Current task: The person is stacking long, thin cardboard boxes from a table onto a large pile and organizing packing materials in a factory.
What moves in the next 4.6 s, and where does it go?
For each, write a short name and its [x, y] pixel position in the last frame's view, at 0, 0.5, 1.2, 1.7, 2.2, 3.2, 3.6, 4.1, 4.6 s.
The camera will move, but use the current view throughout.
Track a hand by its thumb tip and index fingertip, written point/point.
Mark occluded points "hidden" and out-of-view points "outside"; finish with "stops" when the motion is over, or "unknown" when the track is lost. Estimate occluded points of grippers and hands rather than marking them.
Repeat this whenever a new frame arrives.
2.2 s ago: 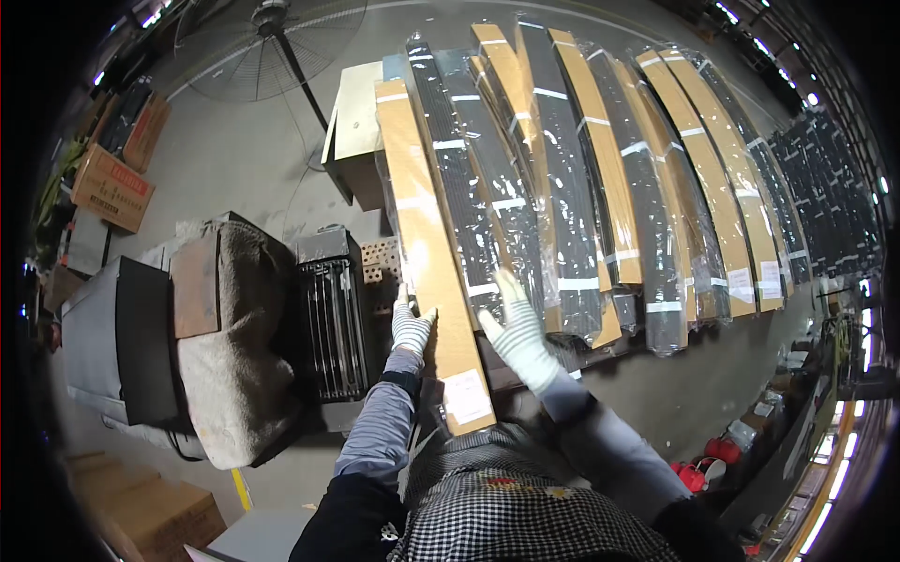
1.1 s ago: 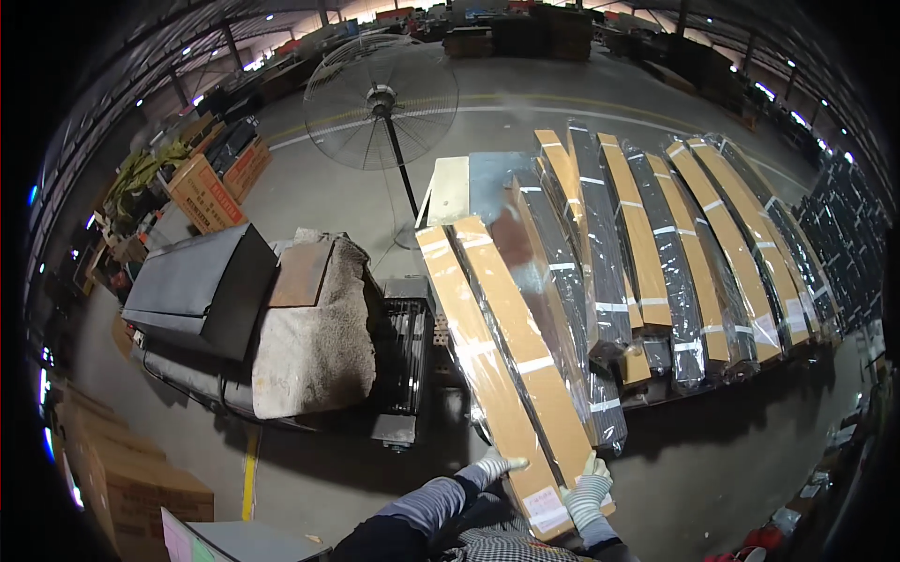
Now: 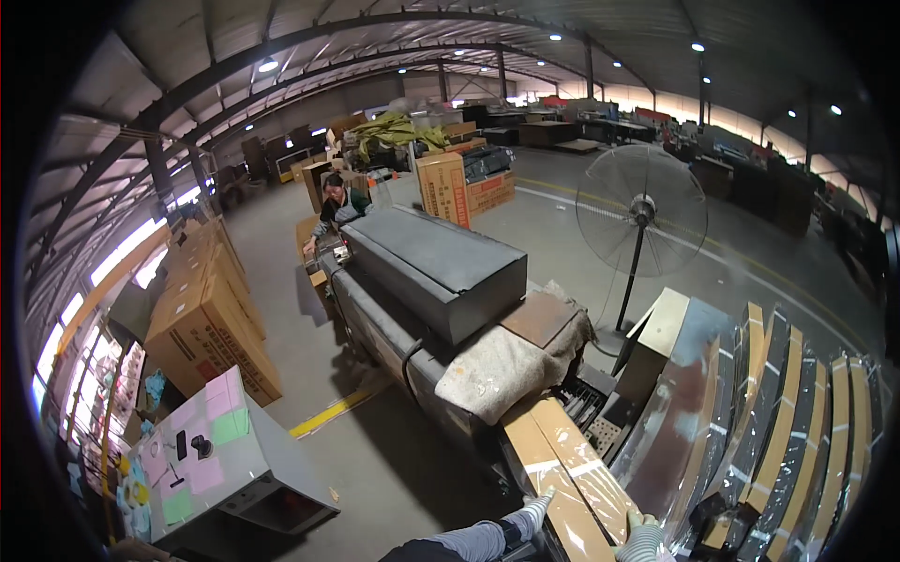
long plastic-wrapped cardboard package: [551, 485] [557, 459] [570, 458] [570, 460] [591, 437] [684, 455] [642, 463] [641, 480] [648, 464]
long plastic-wrapped cardboard package: [588, 471] [592, 439] [602, 432] [608, 433] [687, 445] [735, 423] [688, 454] [695, 444] [695, 444]
left hand: [558, 486]/[534, 495] [552, 451]/[532, 463] [563, 445]/[540, 459] [556, 439]/[540, 449] [551, 421]/[547, 426] [619, 554]/[616, 551] [567, 559]/[574, 525] outside [592, 514]/[590, 518]
right hand: [620, 544]/[639, 510] [622, 503]/[636, 466] [630, 485]/[643, 450] [635, 485]/[650, 448] [719, 544]/[741, 512] [682, 514]/[709, 500] outside outside/[632, 548] [613, 514]/[659, 502]

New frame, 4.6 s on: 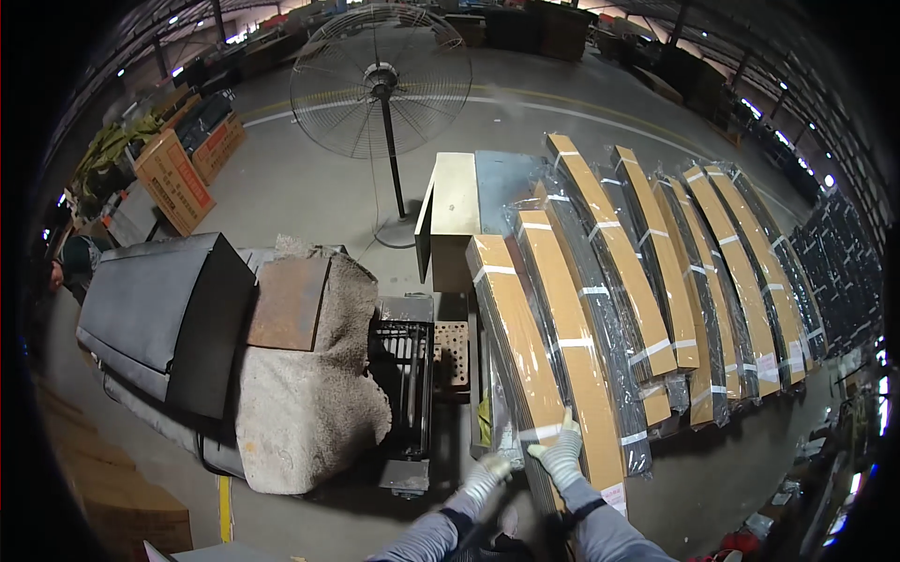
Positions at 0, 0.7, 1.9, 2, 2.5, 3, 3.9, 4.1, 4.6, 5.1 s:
long plastic-wrapped cardboard package: [527, 379] [498, 396] [498, 398] [498, 395] [488, 425] [480, 453] [515, 474] [510, 419] [486, 323] [521, 351]
left hand: [510, 465]/[509, 465] [458, 368]/[434, 313] [488, 429]/[474, 402] [486, 422]/[471, 399] [473, 443]/[461, 417] [446, 468]/[437, 437] [484, 536]/[470, 421] [483, 502]/[490, 467] [475, 309]/[459, 291] [523, 456]/[526, 446]
right hand: [530, 451]/[570, 411] [537, 505]/[578, 476] [599, 442]/[603, 433] [577, 413]/[578, 379] [524, 432]/[517, 416] [524, 472]/[514, 466] [564, 489]/[570, 480] [721, 431]/[706, 422] [618, 448]/[623, 432] [594, 480]/[595, 466]

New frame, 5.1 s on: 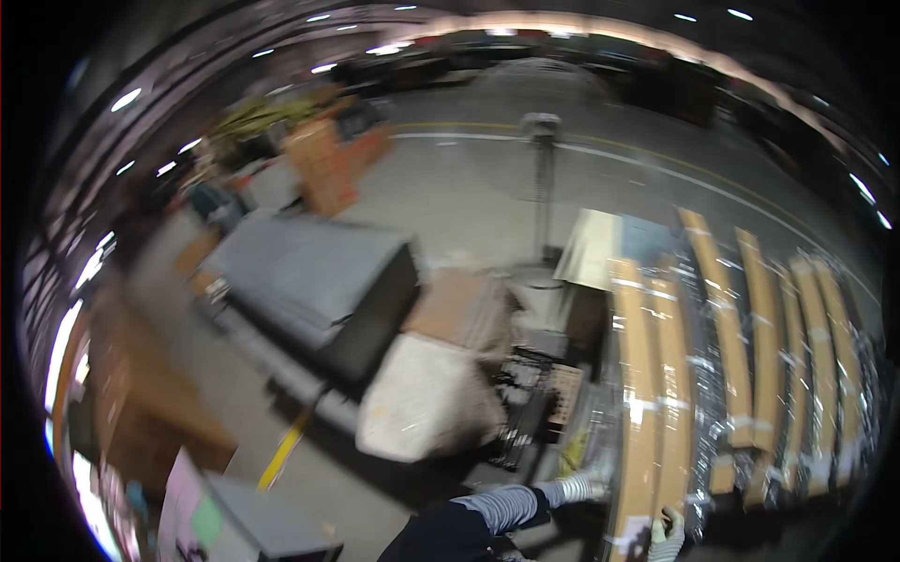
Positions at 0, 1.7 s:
left hand: [603, 493]/[608, 486] [196, 430]/[195, 425]
right hand: [658, 523]/[663, 513] [207, 376]/[207, 369]

